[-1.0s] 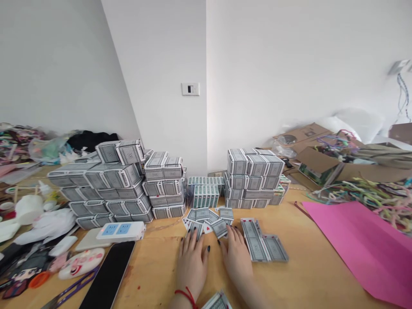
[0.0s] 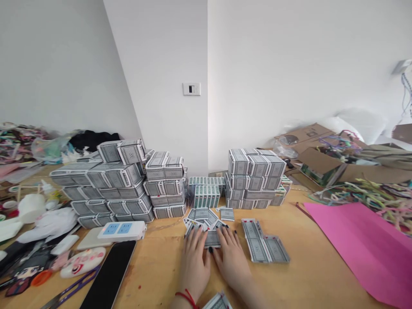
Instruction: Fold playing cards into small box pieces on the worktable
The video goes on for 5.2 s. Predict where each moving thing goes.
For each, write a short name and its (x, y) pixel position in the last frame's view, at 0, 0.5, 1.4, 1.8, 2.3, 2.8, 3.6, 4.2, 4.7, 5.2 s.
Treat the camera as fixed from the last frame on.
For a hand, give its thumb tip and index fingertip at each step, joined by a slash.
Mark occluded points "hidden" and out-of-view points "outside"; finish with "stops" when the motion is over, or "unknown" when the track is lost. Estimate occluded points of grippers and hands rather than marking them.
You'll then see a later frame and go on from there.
flat blue-backed playing card: (213, 239) (213, 236) (214, 239) (217, 239) (222, 244) (221, 244) (198, 230) stops
folded blue-backed playing card: (193, 229) (191, 231) (180, 232) stops
folded blue-backed playing card: hidden hidden (199, 235) (198, 235) (198, 235) (192, 240) stops
folded blue-backed playing card: hidden hidden hidden hidden hidden hidden (209, 218) (214, 230) (213, 237) (220, 229)
left hand: (204, 251)/(209, 234) (210, 252)/(216, 242) (204, 250)/(208, 239) (214, 255)/(221, 247) (218, 257)/(229, 253) (210, 255)/(212, 233) (197, 238)/(194, 242) (199, 238)/(196, 241) (200, 238)/(198, 242) (198, 237)/(195, 238)
right hand: (217, 248)/(217, 230) (220, 246)/(218, 229) (218, 251)/(218, 230) (225, 253)/(219, 231) (227, 254)/(227, 239) (224, 247)/(228, 237) (209, 257)/(207, 236) (214, 246)/(209, 244) (216, 243)/(212, 242) (225, 236)/(223, 236)

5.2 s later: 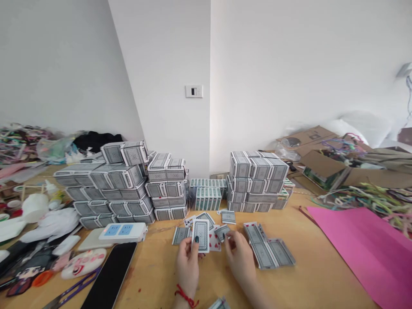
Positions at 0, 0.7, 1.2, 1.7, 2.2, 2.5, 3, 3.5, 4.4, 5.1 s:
flat blue-backed playing card: (201, 236) (200, 236) (201, 237) (204, 239) (206, 241) (205, 248) (208, 249) (199, 249) (205, 250) (200, 246)
folded blue-backed playing card: (222, 233) (232, 237) (232, 237) (232, 237) (232, 237) (232, 237) (232, 237) (232, 237) (232, 237) (229, 241)
left hand: (199, 240)/(197, 241) (199, 240)/(196, 242) (200, 241)/(198, 242) (202, 241)/(200, 243) (201, 248)/(202, 243) (201, 252)/(204, 237) (207, 254)/(202, 233) (199, 251)/(196, 232) (202, 249)/(201, 232) (198, 247)/(195, 230)
right hand: (226, 239)/(224, 240) (207, 265)/(207, 239) (209, 258)/(214, 236) (217, 255)/(215, 236) (220, 257)/(214, 238) (219, 257)/(213, 239) (219, 256)/(210, 239) (216, 259)/(210, 239) (218, 255)/(211, 236) (225, 261)/(223, 245)

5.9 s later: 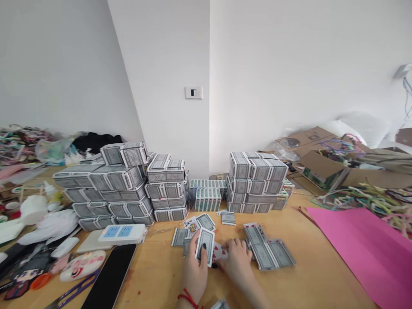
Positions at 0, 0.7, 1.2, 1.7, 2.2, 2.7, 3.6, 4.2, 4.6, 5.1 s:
flat blue-backed playing card: (205, 246) (203, 251) (205, 256) (212, 254) (208, 250) (233, 241) (239, 244) (228, 252) (244, 248) (239, 248)
left hand: (202, 248)/(199, 232) (200, 249)/(198, 234) (200, 251)/(202, 238) (211, 256)/(214, 242) (204, 248)/(204, 235) (227, 272)/(226, 247) (221, 265)/(220, 247) (223, 269)/(220, 246) (225, 270)/(223, 248) (225, 275)/(221, 248)
right hand: (222, 260)/(224, 250) (229, 259)/(221, 248) (228, 257)/(220, 251) (225, 261)/(216, 249) (218, 251)/(216, 231) (240, 241)/(238, 241) (248, 245)/(242, 244) (234, 253)/(227, 250) (251, 251)/(245, 244) (243, 249)/(238, 242)

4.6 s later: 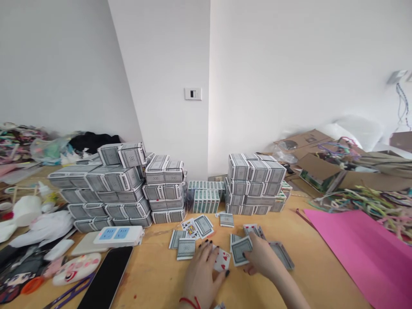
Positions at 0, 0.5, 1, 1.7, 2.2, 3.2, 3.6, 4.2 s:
flat blue-backed playing card: (242, 251) (237, 251) (238, 246) (234, 244) (229, 250) (229, 241) (236, 246) (235, 247)
six of hearts playing card: (221, 260) (220, 260) (221, 261) (218, 263) (214, 264) (218, 267) (219, 268) (216, 260)
left hand: (223, 273)/(221, 250) (223, 278)/(219, 251) (223, 275)/(219, 250) (220, 274)/(214, 243) (218, 277)/(212, 240) (221, 279)/(214, 244) (221, 277)/(217, 245) (217, 263)/(218, 246)
right hand: (249, 254)/(243, 247) (241, 252)/(236, 245) (245, 246)/(238, 236) (238, 246)/(232, 237) (232, 252)/(227, 242) (231, 243)/(232, 236) (242, 248)/(236, 235) (239, 249)/(235, 241)

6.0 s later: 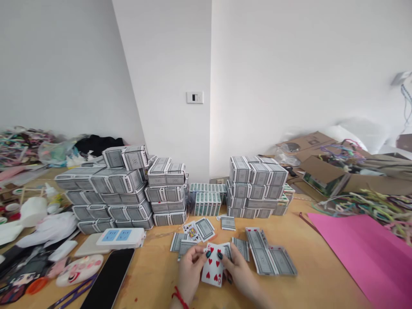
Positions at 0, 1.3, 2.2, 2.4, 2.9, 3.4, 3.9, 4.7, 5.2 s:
flat blue-backed playing card: (223, 253) (221, 272) (208, 253) (208, 253) (215, 254) stops
left hand: (210, 254)/(207, 254) (206, 252)/(206, 249) (206, 251)/(206, 243) (205, 250)/(206, 241) (208, 253)/(206, 241) (209, 253)/(209, 244) (208, 251)/(208, 245) (208, 252)/(208, 262) (208, 253)/(208, 247)
right hand: (220, 253)/(220, 254) (220, 253)/(223, 262) (221, 250)/(220, 256) (221, 250)/(220, 257) (223, 249)/(222, 245) (224, 247)/(226, 256) (223, 251)/(219, 255) stops

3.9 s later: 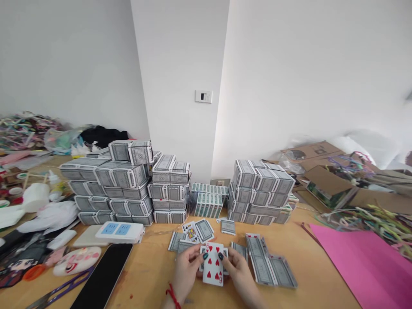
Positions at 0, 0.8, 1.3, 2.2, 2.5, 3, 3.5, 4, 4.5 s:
left hand: (208, 254)/(207, 247) (207, 254)/(206, 264) (207, 255)/(207, 249) (208, 256)/(206, 244) (207, 254)/(207, 245) (207, 253)/(205, 254) (206, 252)/(203, 254) (209, 255)/(206, 258) (208, 255)/(206, 258)
right hand: (223, 255)/(218, 258) (223, 256)/(218, 260) (220, 258)/(218, 261) (219, 257)/(219, 247) (218, 259)/(218, 252) (222, 257)/(218, 258) (222, 256)/(220, 263) (219, 261)/(219, 267) (219, 260)/(220, 269)

